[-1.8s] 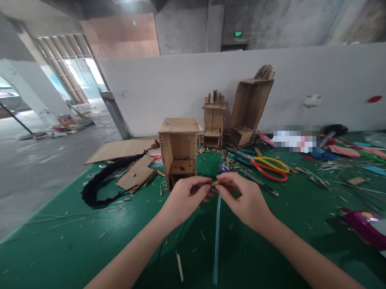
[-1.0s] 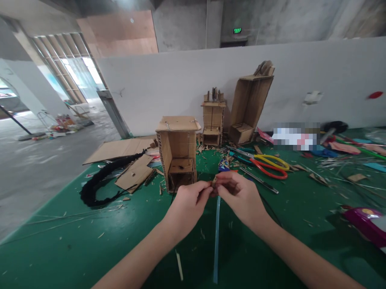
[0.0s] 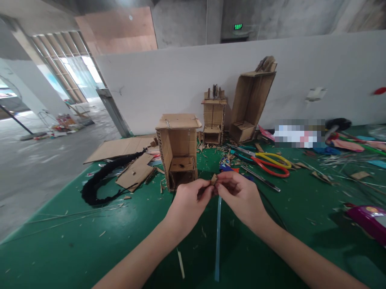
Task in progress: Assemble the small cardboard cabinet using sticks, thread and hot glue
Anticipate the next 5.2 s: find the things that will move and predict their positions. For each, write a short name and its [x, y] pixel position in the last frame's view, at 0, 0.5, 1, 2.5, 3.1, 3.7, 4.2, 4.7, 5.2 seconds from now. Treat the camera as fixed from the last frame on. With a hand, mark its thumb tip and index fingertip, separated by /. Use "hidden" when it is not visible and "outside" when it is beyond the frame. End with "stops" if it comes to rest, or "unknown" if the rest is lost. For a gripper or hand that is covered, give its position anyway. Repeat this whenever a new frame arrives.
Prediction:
small cardboard strip: [214, 179] [215, 184] [213, 186] [212, 188] [212, 190] [213, 191] [214, 192] [218, 189] [225, 177]
left hand: [211, 188]/[215, 192] [212, 191]/[215, 197] [210, 190]/[209, 202] [210, 185]/[210, 185] [210, 187]/[211, 187] [211, 190]/[217, 191] [212, 190]/[216, 199] [211, 187]/[215, 192] [184, 180]/[187, 193]
right hand: [216, 186]/[217, 179] [218, 188]/[217, 181] [217, 192]/[215, 184] [216, 191]/[212, 195] [219, 194]/[216, 198] [218, 192]/[214, 196] [218, 192]/[219, 195] [223, 190]/[224, 194] [230, 177]/[232, 178]

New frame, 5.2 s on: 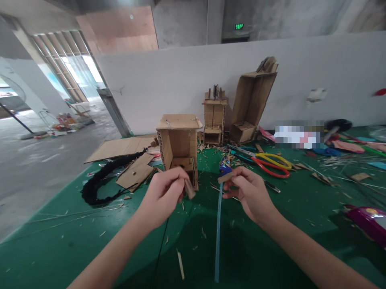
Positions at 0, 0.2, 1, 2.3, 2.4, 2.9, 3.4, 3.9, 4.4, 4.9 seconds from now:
blue hot glue gun: [226, 169] [226, 169] [226, 169] [215, 169] [214, 170] [213, 172] [204, 164] [197, 158] stops
small cardboard strip: [226, 177] [219, 180] [204, 197] hidden hidden hidden hidden hidden hidden hidden
small cardboard offcut: [189, 189] [155, 197] stops
left hand: [184, 180]/[187, 193] [161, 198]/[157, 201] [202, 201]/[205, 204] [174, 175]/[168, 164] [175, 176]/[169, 165] [175, 176]/[170, 166] [176, 178]/[174, 170] stops
right hand: [230, 178]/[232, 179] [223, 182]/[225, 183] [209, 198]/[207, 202] [206, 177]/[220, 193] [205, 177]/[219, 192] [205, 179]/[218, 194] [199, 171]/[207, 181] [194, 167]/[208, 181] stops

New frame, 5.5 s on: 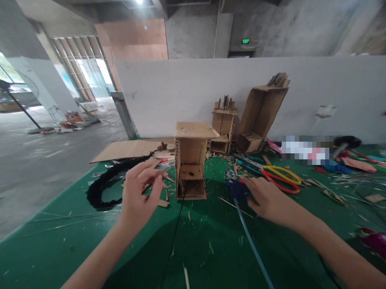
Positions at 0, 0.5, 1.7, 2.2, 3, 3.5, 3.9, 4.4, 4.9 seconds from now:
blue hot glue gun: [237, 188] [249, 192] stops
small cardboard strip: hidden [197, 200] [190, 175] [190, 176] [190, 175] [191, 175] hidden hidden hidden
left hand: [160, 179]/[159, 164] [184, 200]/[192, 201] [179, 194]/[183, 188] [176, 188]/[169, 169] [183, 192]/[177, 171] [183, 192]/[177, 171] [185, 191]/[179, 169] stops
right hand: [251, 195]/[242, 179] [207, 212]/[198, 207] [194, 179]/[189, 176] [197, 180]/[191, 175] [197, 182]/[192, 174] [196, 182]/[194, 172] [191, 184]/[190, 174] [190, 183]/[190, 174] [188, 184]/[183, 174]

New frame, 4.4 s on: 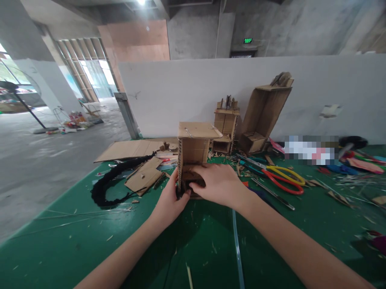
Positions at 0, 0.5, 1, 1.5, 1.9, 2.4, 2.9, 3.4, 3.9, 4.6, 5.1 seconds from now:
right hand: [192, 183]/[193, 174] [191, 183]/[186, 174] [191, 183]/[192, 176] [196, 180]/[195, 173] [188, 181]/[190, 176] [194, 182]/[189, 171] [199, 182]/[190, 159] [201, 178]/[192, 159] [203, 177]/[196, 175] [200, 178]/[195, 178] [201, 180]/[198, 177]

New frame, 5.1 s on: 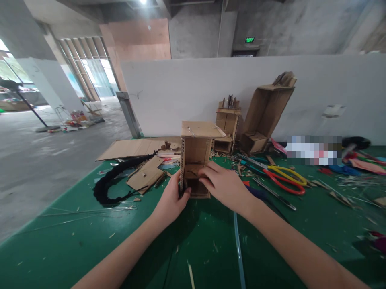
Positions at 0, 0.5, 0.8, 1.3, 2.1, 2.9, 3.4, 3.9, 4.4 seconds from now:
right hand: [203, 179]/[200, 176] [200, 181]/[198, 166] [198, 181]/[194, 173] [199, 182]/[195, 176] [200, 185]/[195, 174] [202, 182]/[197, 172] [224, 182]/[222, 184] [228, 201]/[216, 191] [228, 204]/[216, 189]

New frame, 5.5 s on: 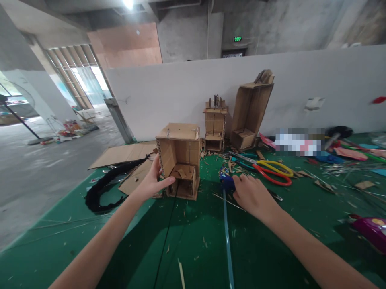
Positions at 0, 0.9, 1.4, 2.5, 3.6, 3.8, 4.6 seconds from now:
small cardboard cabinet with inner box: [180, 161] [184, 174] [187, 182] stops
blue hot glue gun: [229, 183] [241, 185] [202, 168] [199, 169] [217, 162] [220, 162] [241, 195]
black thread: [173, 208] [173, 208] [168, 206] [159, 201] [181, 161] [191, 158] [190, 159]
right hand: [238, 189]/[236, 183] [229, 192]/[233, 197] [202, 180]/[223, 187] [196, 179]/[219, 193] [210, 171]/[222, 181] [214, 170]/[228, 180] [255, 174]/[250, 168]

